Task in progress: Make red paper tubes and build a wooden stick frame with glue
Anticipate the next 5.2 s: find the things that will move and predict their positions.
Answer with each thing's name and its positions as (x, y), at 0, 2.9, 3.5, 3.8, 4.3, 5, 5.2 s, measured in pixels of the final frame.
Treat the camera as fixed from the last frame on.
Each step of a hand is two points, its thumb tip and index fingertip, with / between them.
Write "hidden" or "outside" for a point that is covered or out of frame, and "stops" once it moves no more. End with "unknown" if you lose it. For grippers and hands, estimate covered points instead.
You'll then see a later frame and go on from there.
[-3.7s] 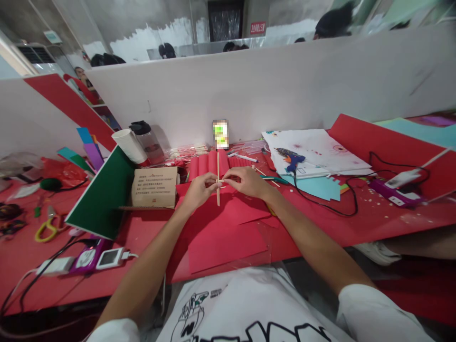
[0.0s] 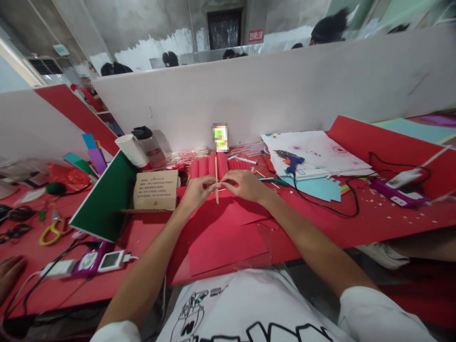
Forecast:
shorter wooden stick: (217, 180) (215, 191) (215, 186) (231, 171) (248, 181) (244, 176) (243, 176)
long wooden stick: hidden (252, 194) (247, 185) (256, 169) hidden hidden hidden
left hand: (222, 185)/(219, 187) (219, 193)/(220, 196) (219, 188)/(220, 191) (238, 171)/(231, 178) (258, 183)/(248, 187) (249, 181)/(248, 178) (247, 181)/(246, 178)

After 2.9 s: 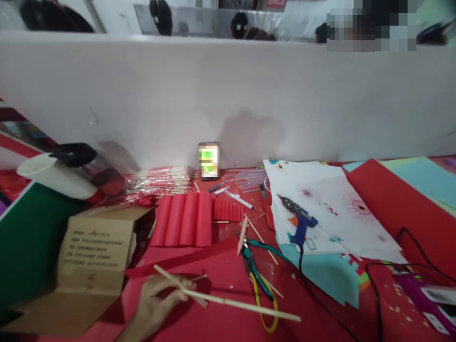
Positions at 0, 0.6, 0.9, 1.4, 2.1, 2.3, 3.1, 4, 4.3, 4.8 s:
shorter wooden stick: (181, 286) (183, 279) (207, 279) (235, 287) (230, 272) (228, 268) (230, 268) (231, 263) (229, 264) (233, 267)
long wooden stick: (239, 304) (232, 280) (250, 277) hidden hidden hidden hidden hidden hidden hidden
left hand: (187, 295)/(188, 299) (186, 288)/(189, 287) (219, 293)/(208, 281) (250, 308)/(234, 285) (236, 287)/(235, 270) (234, 283)/(232, 268) (234, 279)/(238, 258) (235, 275)/(231, 260) (233, 271)/(231, 257) (234, 276)/(232, 265)

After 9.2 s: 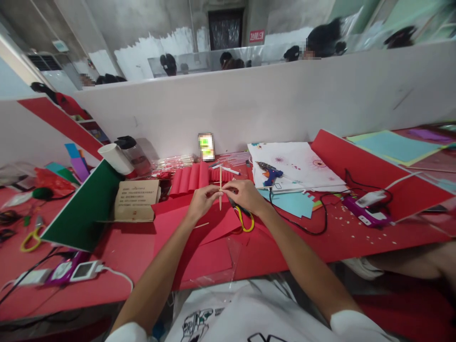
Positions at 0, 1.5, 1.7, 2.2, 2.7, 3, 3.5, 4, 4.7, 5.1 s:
shorter wooden stick: (220, 188) (219, 186) (219, 187) (206, 181) (206, 180) (206, 182) (208, 183) (213, 185) stops
long wooden stick: hidden hidden hidden (224, 172) (223, 163) (222, 159) (225, 166) (232, 164) (235, 170) (235, 171)
pink pen: hidden hidden hidden hidden hidden hidden (241, 196) (236, 182) (230, 184) (229, 184)
left hand: (223, 192)/(224, 191) (223, 191)/(223, 190) (223, 190)/(222, 190) (209, 182)/(208, 182) (206, 180)/(207, 181) (205, 179)/(206, 179) (210, 181)/(210, 182) (214, 183)/(214, 183) stops
right hand: (224, 190)/(219, 192) (221, 191)/(219, 192) (222, 189)/(219, 190) (233, 186)/(227, 185) (232, 189)/(229, 190) (229, 184)/(228, 184) (230, 190)/(226, 188) (223, 183)/(220, 186) stops

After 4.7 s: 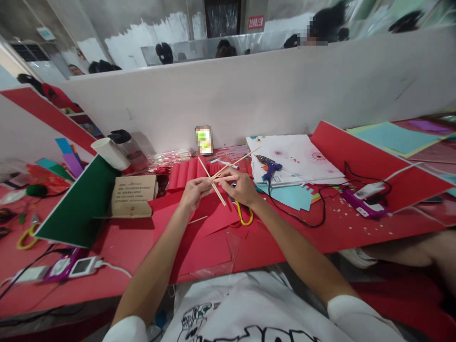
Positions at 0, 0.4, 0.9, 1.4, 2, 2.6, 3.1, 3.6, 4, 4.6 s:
long wooden stick: (233, 164) (233, 166) (233, 165) (233, 166) (233, 166) (224, 167) (241, 175) (245, 170) (222, 185) (216, 199)
pink pen: (227, 179) (227, 178) (227, 178) (227, 178) (233, 176) (240, 183) hidden hidden hidden hidden
left hand: (213, 181)/(212, 181) (214, 181)/(213, 182) (214, 181)/(213, 182) (214, 181)/(213, 182) (214, 181)/(213, 182) (209, 177)/(209, 179) (221, 186)/(220, 186) (222, 189)/(218, 184) (210, 181)/(208, 176) (210, 184)/(207, 179)
right hand: (220, 181)/(218, 181) (219, 181)/(218, 181) (220, 181)/(218, 180) (220, 181)/(219, 181) (224, 177)/(226, 181) (241, 191)/(242, 185) (220, 182)/(222, 181) (227, 172)/(231, 175) (219, 199)/(217, 185) (213, 200)/(215, 182)

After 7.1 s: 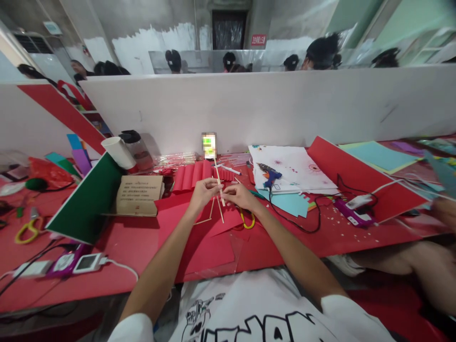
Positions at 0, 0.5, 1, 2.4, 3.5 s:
green-handled pliers: (256, 194) (246, 194) (238, 193) (237, 182) (237, 183)
right hand: (219, 197)/(221, 200) (223, 193)/(223, 196) (234, 203)/(238, 186) (236, 189)/(227, 184) (237, 190)/(229, 185)

